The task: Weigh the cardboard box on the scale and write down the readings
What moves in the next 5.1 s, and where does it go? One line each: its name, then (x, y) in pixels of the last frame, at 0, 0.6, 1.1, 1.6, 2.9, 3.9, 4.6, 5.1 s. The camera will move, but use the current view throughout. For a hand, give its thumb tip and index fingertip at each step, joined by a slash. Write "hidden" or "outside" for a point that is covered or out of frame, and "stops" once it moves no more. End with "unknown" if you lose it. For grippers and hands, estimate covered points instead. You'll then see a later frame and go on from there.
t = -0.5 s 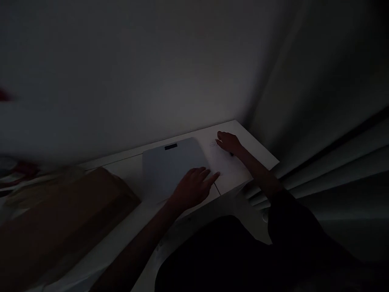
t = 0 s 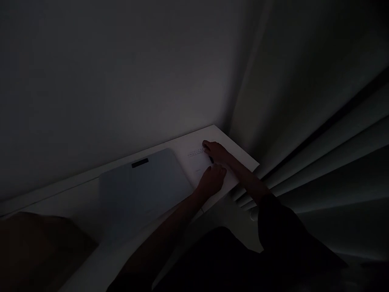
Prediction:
black pen: (209, 156) (221, 141) (220, 142) (220, 141) (211, 158) (209, 161) stops
left hand: (220, 176)/(222, 172) (222, 172)/(221, 163) (222, 173)/(220, 164) (222, 173)/(220, 164) (226, 175)/(227, 174) (123, 285)/(136, 265) unknown
right hand: (206, 149)/(204, 147) (211, 136)/(209, 142) (208, 143)/(212, 148) (209, 144)/(212, 147) (207, 150)/(203, 150) (209, 156)/(201, 153) (141, 183)/(137, 179) (6, 261)/(35, 232)

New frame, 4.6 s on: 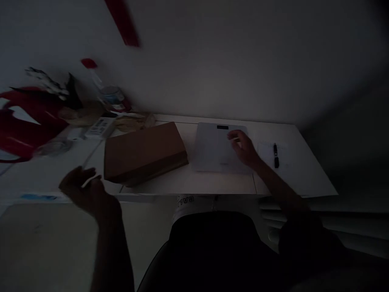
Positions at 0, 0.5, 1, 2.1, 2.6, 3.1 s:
brown cardboard box: (146, 152) (145, 152) (146, 150) (229, 136) stops
left hand: (101, 180)/(82, 169) (107, 166)/(112, 154) (113, 167)/(113, 152) (208, 139)/(206, 125) (208, 139)/(207, 126) (200, 133)/(197, 126)
right hand: (232, 140)/(227, 136) (174, 140)/(173, 135) (179, 139)/(175, 130) (260, 140)/(253, 131) (260, 140)/(252, 131) (266, 136)/(253, 132)

